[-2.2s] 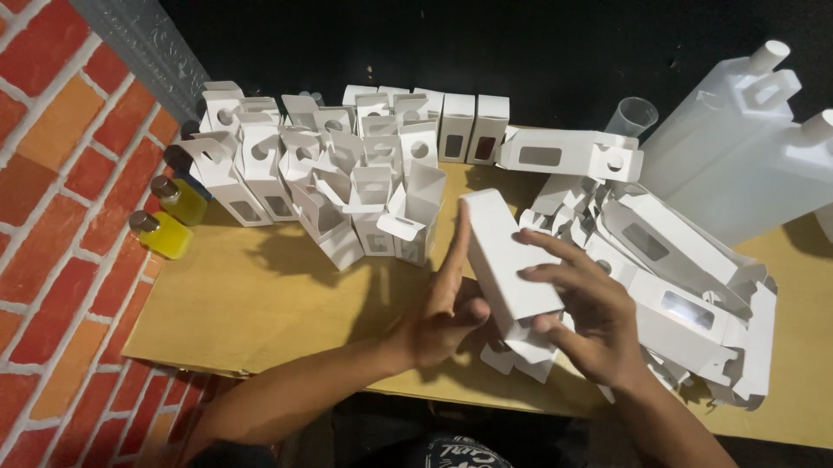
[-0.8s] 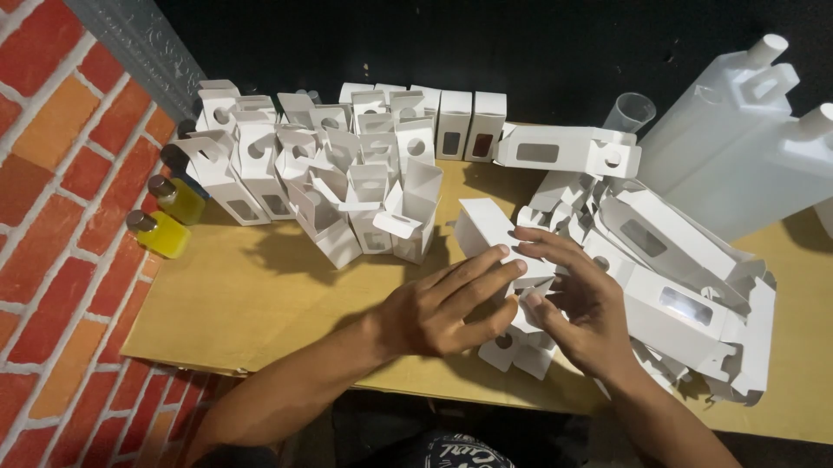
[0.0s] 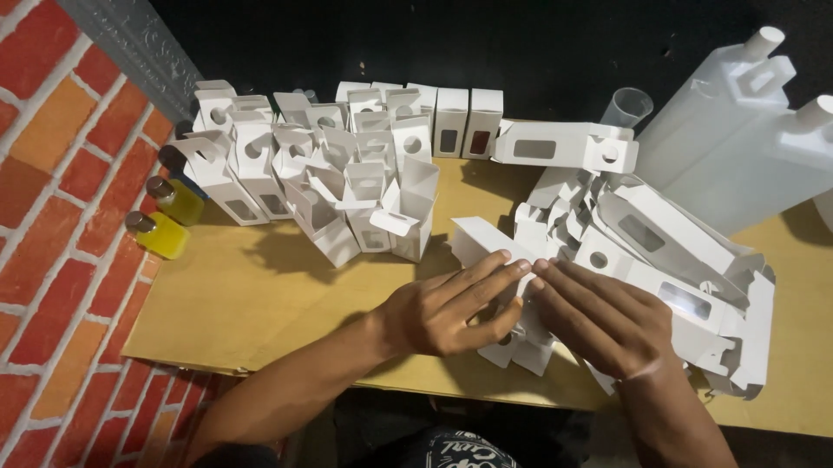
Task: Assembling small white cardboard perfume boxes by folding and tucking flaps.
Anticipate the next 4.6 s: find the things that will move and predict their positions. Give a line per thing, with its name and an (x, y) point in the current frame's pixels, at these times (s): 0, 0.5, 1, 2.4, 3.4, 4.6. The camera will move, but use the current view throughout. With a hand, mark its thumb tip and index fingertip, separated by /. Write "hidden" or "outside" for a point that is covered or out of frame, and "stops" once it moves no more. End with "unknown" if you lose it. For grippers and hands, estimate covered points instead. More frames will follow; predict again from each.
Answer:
left hand: (503, 300)/(519, 305) (495, 306)/(527, 309) (501, 282)/(516, 286) (503, 303)/(510, 303) (504, 305)/(508, 305) (496, 300)/(509, 310)
right hand: (541, 299)/(528, 290) (541, 300)/(529, 295) (567, 320)/(568, 302) (533, 290)/(532, 302) (523, 283)/(549, 290) (525, 313)/(554, 331)

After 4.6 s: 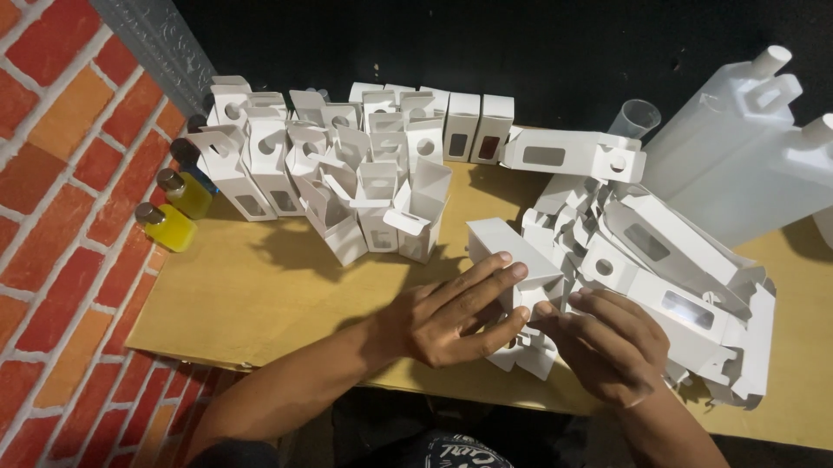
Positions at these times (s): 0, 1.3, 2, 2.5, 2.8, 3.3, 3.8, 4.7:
white window perfume box: (515, 260) (535, 254) (569, 256) (545, 295) (546, 298) (540, 298) (531, 304) (534, 308)
left hand: (508, 301)/(522, 311) (515, 338)/(517, 345) (505, 294)/(517, 278) (510, 294)/(516, 277) (506, 296)/(517, 283) (503, 290)/(509, 278) (516, 322)/(523, 280) (498, 308)/(536, 281)
right hand: (534, 316)/(565, 334) (587, 301)/(563, 218) (548, 290)/(571, 241) (524, 317)/(537, 256) (524, 324)/(538, 256) (537, 316)/(546, 263) (530, 298)/(551, 283) (523, 312)/(537, 293)

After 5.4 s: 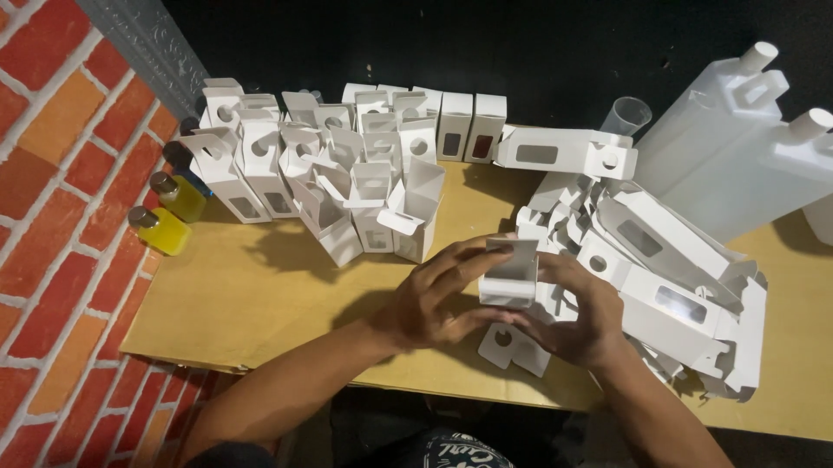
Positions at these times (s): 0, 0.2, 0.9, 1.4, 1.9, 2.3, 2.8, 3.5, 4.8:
white window perfume box: (509, 277) (502, 286) (530, 279) (552, 289) (549, 298) (536, 307) (547, 249) (529, 270) (541, 255)
left hand: (507, 310)/(509, 261) (503, 313)/(497, 259) (499, 321)/(498, 246) (504, 308)/(513, 256) (500, 291)/(520, 266) (493, 287)/(518, 267) (511, 313)/(512, 256) (501, 300)/(526, 270) (509, 321)/(523, 295)
right hand: (510, 310)/(543, 274) (516, 327)/(541, 259) (528, 329)/(570, 219) (538, 318)/(593, 256) (529, 314)/(546, 255) (525, 297)/(538, 263) (544, 300)/(592, 219) (565, 267)/(546, 213) (580, 277)/(604, 196)

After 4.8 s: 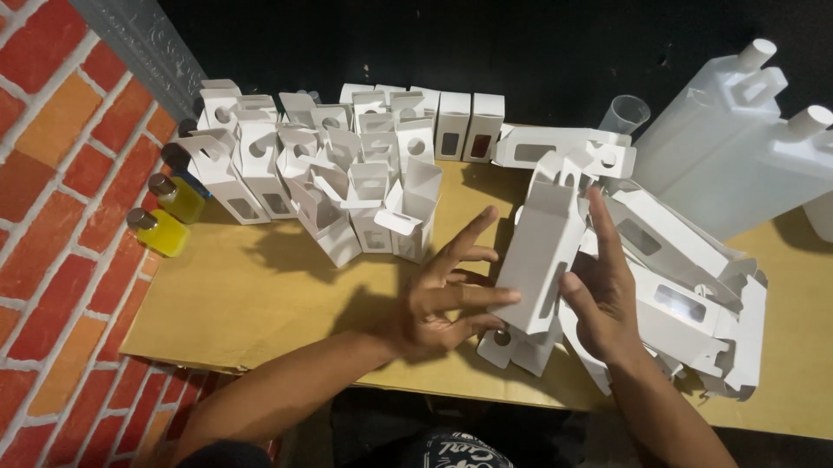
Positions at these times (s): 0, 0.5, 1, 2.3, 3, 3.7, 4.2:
white window perfume box: (540, 254) (553, 248) (542, 249) (486, 248) (442, 225) (425, 228) (426, 228)
white window perfume box: (325, 225) (325, 225) (325, 225) hidden (316, 222) (304, 223) (312, 234)
white window perfume box: (370, 212) (370, 212) (370, 212) hidden (361, 215) (345, 221) (351, 226)
white window perfume box: (413, 217) (413, 217) (413, 217) (413, 217) (407, 214) (390, 221) (395, 227)
left hand: (508, 320)/(521, 294) (509, 319)/(510, 302) (505, 303)/(495, 281) (390, 221)/(382, 202) (332, 266)/(277, 166) (334, 256)/(269, 175) (328, 270)/(307, 219)
right hand: (579, 275)/(603, 194) (571, 282)/(591, 203) (536, 285)/(545, 234) (486, 277)/(499, 232) (442, 262)/(473, 224) (403, 263)/(424, 218) (406, 272)/(417, 228)

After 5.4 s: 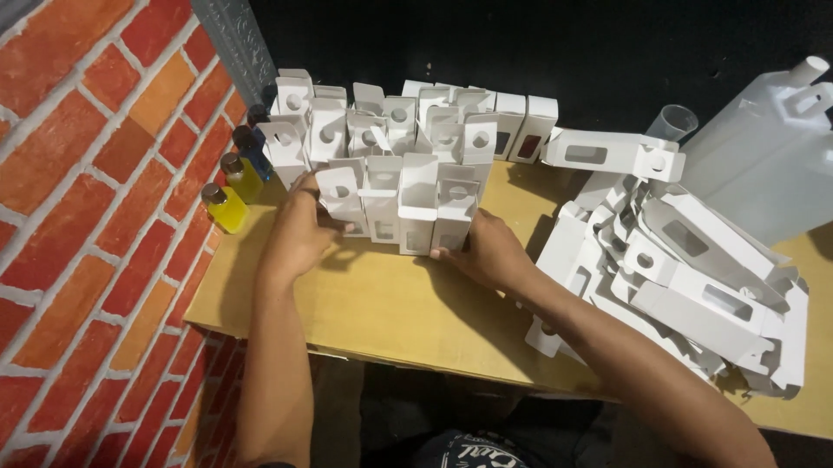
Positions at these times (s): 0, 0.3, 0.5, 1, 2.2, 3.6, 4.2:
white window perfume box: (344, 199) (337, 200) (332, 198) (350, 184) stops
white window box blank: (612, 155) (612, 155) (612, 155) (612, 155) (619, 154) (626, 190) (621, 197)
left hand: (352, 237)/(333, 184) (342, 232)/(319, 187) (334, 230)/(309, 185) (441, 285)/(424, 246) (575, 163)/(603, 136) (607, 250)/(615, 183) (600, 255)/(587, 184)
right hand: (430, 256)/(451, 218) (442, 252)/(451, 220) (447, 247)/(456, 213) (590, 232)/(593, 195) (675, 224)/(701, 185) (606, 238)/(628, 197) (609, 243)/(609, 216)

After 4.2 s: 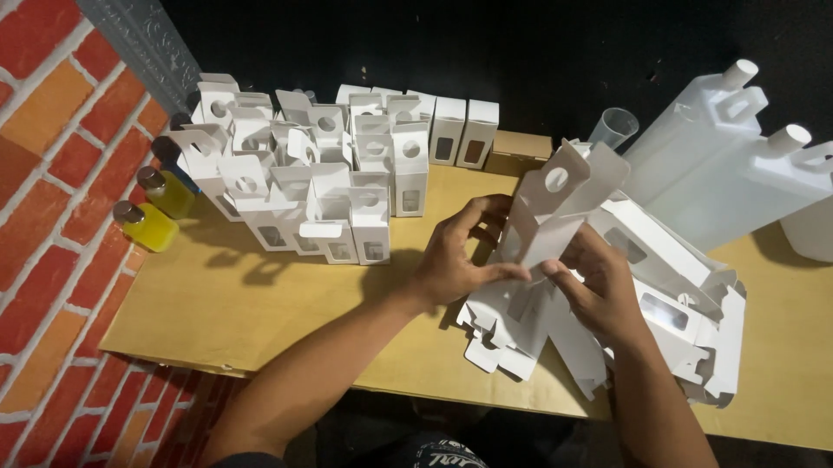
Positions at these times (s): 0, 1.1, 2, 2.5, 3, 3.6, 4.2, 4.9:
white window box blank: (553, 214) (529, 220) (537, 215) (567, 214) (568, 211) (543, 214) (511, 216) (506, 221)
left hand: (529, 278)/(515, 203) (531, 291)/(532, 195) (521, 277)/(521, 206) (514, 275)/(540, 226) (511, 277)/(537, 232) (532, 264)/(506, 192) (476, 210)/(496, 185) (474, 223)/(506, 226)
right hand: (541, 264)/(541, 235) (572, 252)/(530, 224) (551, 249)/(545, 195) (542, 259)/(541, 214) (540, 257)/(545, 224) (509, 282)/(526, 233) (527, 274)/(536, 229) (525, 272)/(524, 240)

